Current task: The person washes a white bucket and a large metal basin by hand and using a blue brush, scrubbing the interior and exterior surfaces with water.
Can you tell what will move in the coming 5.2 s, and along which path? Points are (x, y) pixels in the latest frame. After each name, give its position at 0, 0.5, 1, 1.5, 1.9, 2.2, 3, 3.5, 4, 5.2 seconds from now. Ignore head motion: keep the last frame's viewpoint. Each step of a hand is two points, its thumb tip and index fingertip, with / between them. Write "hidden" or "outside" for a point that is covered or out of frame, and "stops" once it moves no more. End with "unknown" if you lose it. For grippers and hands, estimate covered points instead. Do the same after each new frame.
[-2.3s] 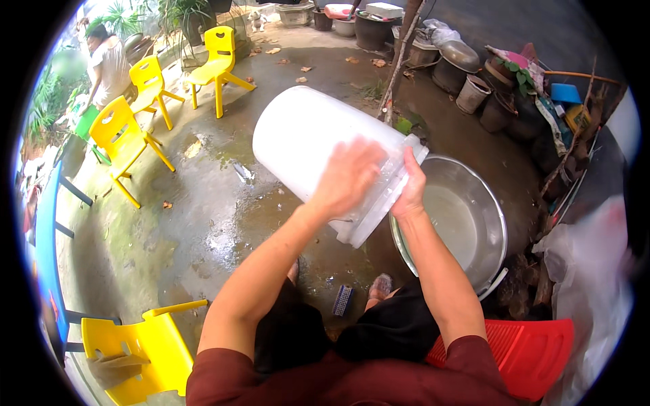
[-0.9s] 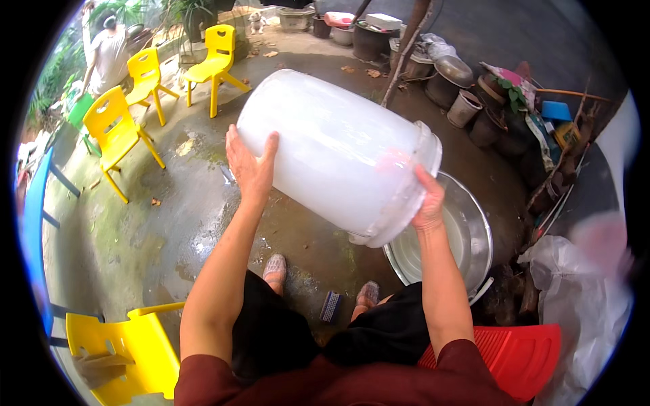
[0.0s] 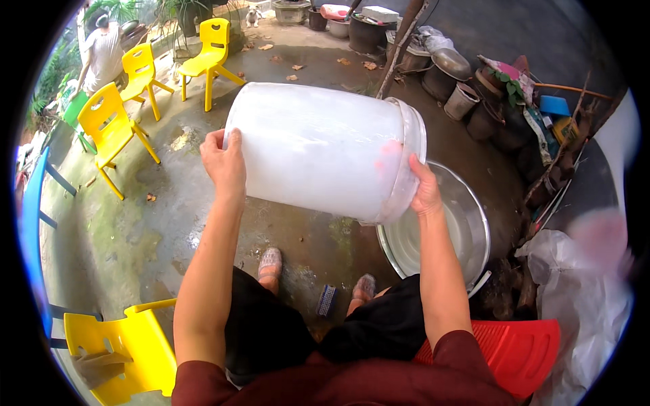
white plastic bucket: (325, 152) (333, 143) (345, 123) (346, 130) (361, 154) (366, 161) (392, 94) (318, 93) (366, 95) (321, 193)
left hand: (236, 132)/(227, 134) (289, 161)/(288, 139) (326, 202)/(338, 183) (324, 212)/(337, 192) (344, 262)/(362, 258) (351, 284)/(370, 285) (295, 132)/(314, 158) (286, 142)/(300, 144) (282, 142)/(300, 147) (249, 136)/(246, 148)
right hand: (414, 152)/(393, 146) (434, 159)/(419, 154) (443, 163)/(429, 151) (444, 164)/(431, 153) (457, 167)/(445, 155) (465, 171)/(452, 159) (428, 162)/(413, 150) (416, 149)/(396, 138) (409, 154)/(394, 146) (397, 218)/(371, 219)

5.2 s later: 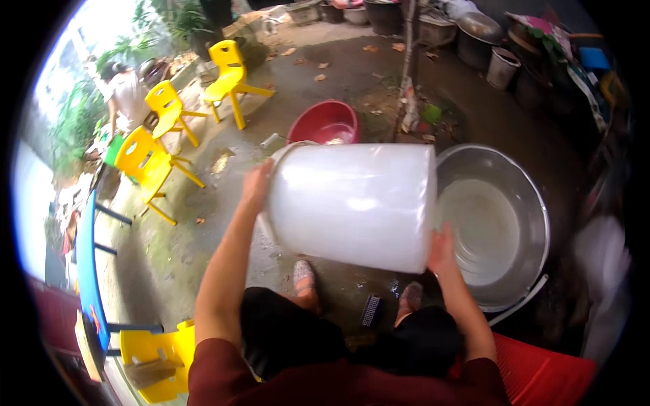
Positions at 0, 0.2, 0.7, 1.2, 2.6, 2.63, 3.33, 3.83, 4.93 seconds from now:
white plastic bucket: (350, 205) (335, 220) (348, 234) (366, 235) (349, 234) (349, 234) (350, 202) (363, 206) (352, 199)
left hand: (265, 161)/(268, 171) (285, 147)/(279, 161) (357, 173)/(349, 173) (390, 173)/(387, 165) (332, 189)/(333, 168) (329, 190)/(332, 169) (294, 237)/(293, 220) (330, 260)/(329, 253) (370, 229)/(366, 198)
right hand: (439, 221)/(412, 224) (409, 248)/(400, 254) (463, 262)/(466, 261) (432, 202)/(428, 197) (410, 264)/(413, 261) (409, 266)/(411, 266) (347, 167)/(353, 159) (314, 215)/(307, 204) (428, 220)/(420, 219)

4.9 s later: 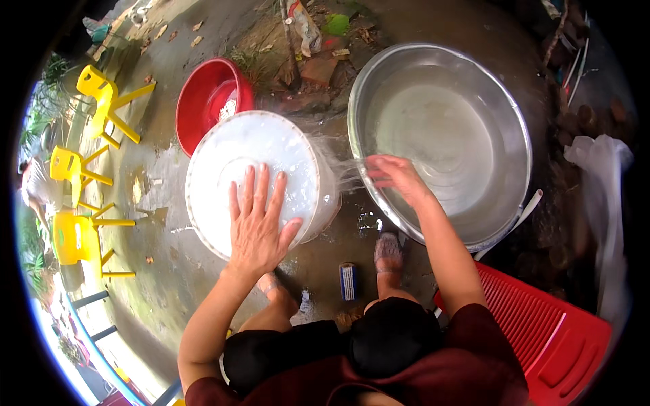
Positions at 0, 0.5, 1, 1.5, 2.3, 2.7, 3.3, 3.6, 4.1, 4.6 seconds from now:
white plastic bucket: (262, 185) (269, 190) (264, 183) (264, 183) (259, 186) (272, 177) (270, 200) (262, 196) (225, 209) (196, 180)
left hand: (300, 219)/(279, 176) (309, 228)/(303, 187) (250, 188)/(231, 161) (295, 158)/(293, 125) (279, 197)/(281, 165) (217, 209)/(203, 194) (239, 256)/(218, 229) (220, 248)/(203, 221) (205, 267)/(180, 238) (264, 347)/(267, 355)
right hand: (380, 159)/(370, 158) (356, 156)/(346, 172) (300, 171)/(292, 141) (309, 170)/(300, 145) (305, 167)/(298, 167) (329, 145)/(323, 124) (340, 178)/(341, 182) (347, 180)/(345, 194) (326, 183)/(317, 182) (356, 152)/(323, 142)

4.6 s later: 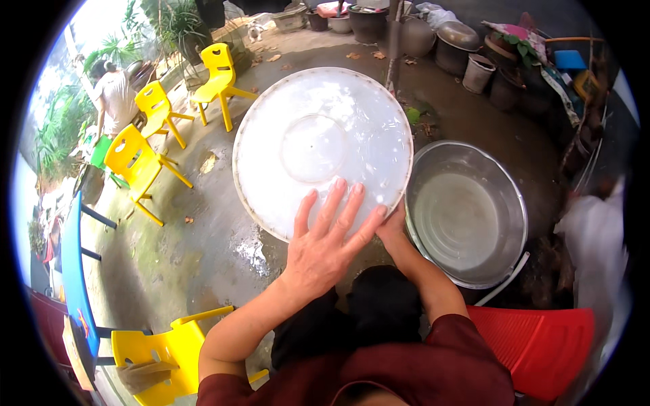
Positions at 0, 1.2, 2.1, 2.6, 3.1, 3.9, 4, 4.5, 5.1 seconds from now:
white plastic bucket: (323, 157) (266, 208) (243, 196) (277, 212) (271, 203) (169, 227) (155, 251) (152, 279) (152, 279)
left hand: (350, 235)/(374, 209) (229, 240)/(247, 239) (235, 257)/(224, 241) (272, 263)/(264, 252) (272, 259)/(262, 248) (181, 265)/(184, 261) (164, 271)/(168, 272) (169, 283)/(175, 281) (234, 214)/(235, 217)
right hand: (405, 194)/(386, 183) (282, 245)/(284, 239) (297, 179)/(301, 166) (316, 211)/(326, 192) (320, 179)/(322, 163) (337, 190)/(340, 181) (338, 194)/(340, 186) (357, 190)/(359, 185) (421, 211)/(422, 210)

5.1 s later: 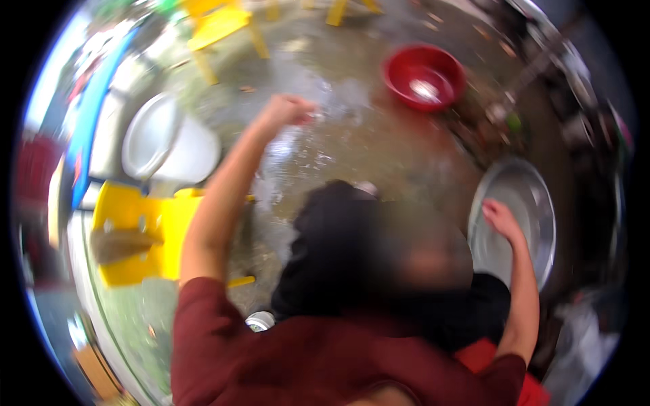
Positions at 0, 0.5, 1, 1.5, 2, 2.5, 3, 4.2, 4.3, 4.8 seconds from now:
large metal basin: (511, 228) (511, 228) (511, 228) (511, 228) (511, 228) (511, 228) (518, 238) (548, 240) (545, 237) (511, 231)
blue scrub brush: hidden (372, 261) (391, 235) (370, 215) (379, 205) (457, 216) (452, 200) (554, 182) (547, 179) (476, 185)
left hand: (314, 106)/(311, 109) (386, 254)/(377, 239) (385, 245)/(380, 232) (363, 216)/(368, 204) (368, 213)/(371, 200) (450, 226)/(447, 210) (458, 201)/(457, 201) (561, 181)/(554, 181) (554, 178)/(547, 179) (482, 189)/(475, 188)
right hand: (485, 211)/(485, 210) (469, 243)/(467, 238) (480, 265)/(488, 264) (448, 217)/(439, 214) (460, 244)/(451, 251) (473, 275)/(475, 281) (470, 305)/(478, 315) (507, 316)/(507, 306) (506, 315)/(505, 305) (472, 310)/(466, 297)

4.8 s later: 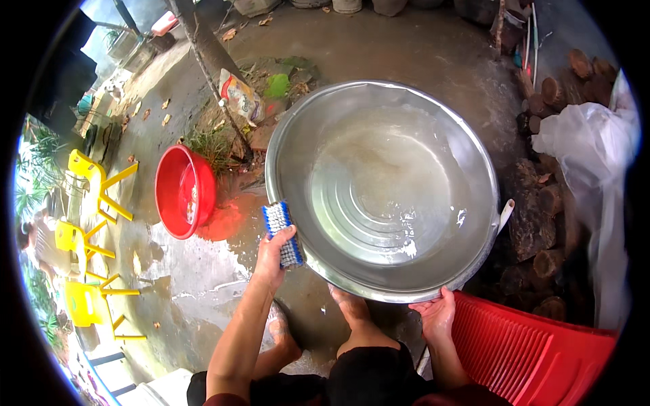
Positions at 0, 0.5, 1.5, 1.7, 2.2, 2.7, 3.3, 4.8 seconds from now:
blue scrub brush: (282, 234) (292, 254) (308, 247) (359, 243) (496, 231) (542, 231) (549, 222) (549, 223)
left hand: (291, 229)/(290, 230) (304, 249)/(302, 250) (306, 248)/(307, 247) (354, 245)/(352, 240) (365, 254)/(366, 241) (345, 274)/(347, 267) (344, 276)/(346, 270) (282, 240)/(274, 246)
right hand: (446, 287)/(428, 282) (434, 291)/(420, 291) (378, 293)/(376, 293) (348, 282)/(348, 269) (477, 245)/(480, 240) (534, 236)/(530, 238) (546, 228)/(537, 225) (474, 258)/(467, 261)

